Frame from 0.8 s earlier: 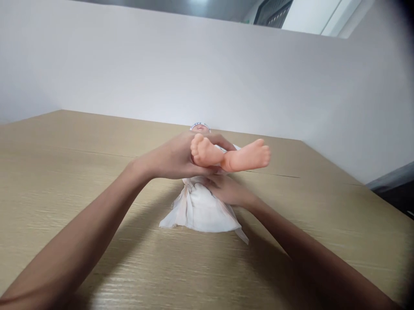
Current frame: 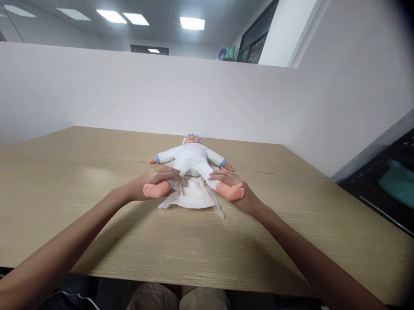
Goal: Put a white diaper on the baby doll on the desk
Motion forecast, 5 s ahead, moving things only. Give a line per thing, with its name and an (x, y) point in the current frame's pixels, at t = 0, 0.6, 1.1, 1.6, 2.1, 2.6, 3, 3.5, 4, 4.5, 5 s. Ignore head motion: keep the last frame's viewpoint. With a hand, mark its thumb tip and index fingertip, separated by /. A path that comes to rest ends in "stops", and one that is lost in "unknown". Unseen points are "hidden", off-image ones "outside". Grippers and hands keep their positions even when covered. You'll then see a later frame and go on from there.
white diaper: (193, 192) (193, 192) (193, 192) (193, 188) (193, 165) (192, 164) (191, 165) (190, 167) (191, 169) (189, 173) (186, 174)
left hand: (172, 191)/(184, 184) (161, 201)/(182, 197) (165, 198)/(182, 191) (181, 193)/(181, 192) (185, 148)/(180, 155) (187, 146)/(183, 154) (185, 146)/(185, 155) (183, 150)/(183, 158) (199, 147)/(198, 147) (207, 164)/(205, 160) (206, 171)/(202, 163)
right hand: (220, 187)/(208, 181) (221, 198)/(208, 197) (225, 192)/(211, 195) (209, 198)/(204, 196) (205, 156)/(204, 160) (200, 151)/(198, 154) (202, 150)/(205, 156) (203, 159)/(207, 162) (214, 173)/(214, 173) (213, 174)/(218, 175) (215, 169)/(221, 176)

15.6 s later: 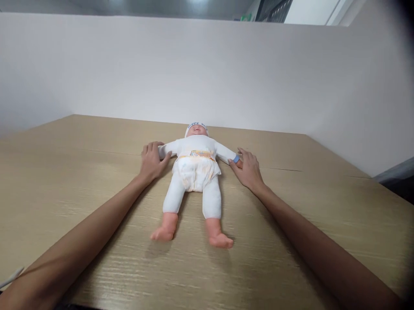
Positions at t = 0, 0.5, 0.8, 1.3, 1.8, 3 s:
baby doll in white outfit: (196, 157) (197, 159) (205, 177) hidden outside outside
white diaper: (195, 171) (197, 175) (212, 203) hidden outside outside
left hand: (170, 152)/(164, 146) (179, 152)/(172, 158) (174, 171)/(169, 175) outside unknown
right hand: (231, 160)/(238, 149) (220, 158)/(222, 164) (233, 171)/(233, 178) outside outside outside

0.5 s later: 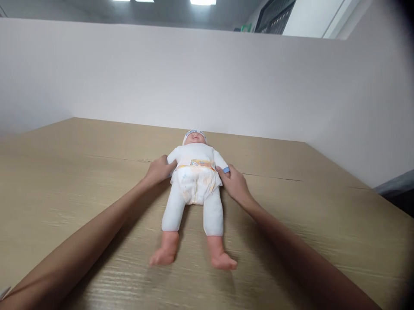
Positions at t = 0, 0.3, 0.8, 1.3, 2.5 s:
baby doll in white outfit: (195, 166) (203, 188) hidden outside outside
white diaper: (195, 183) (210, 214) hidden outside outside
left hand: (177, 159)/(170, 164) (171, 180)/(166, 183) outside unknown
right hand: (219, 166)/(221, 172) (231, 182)/(231, 188) outside outside outside

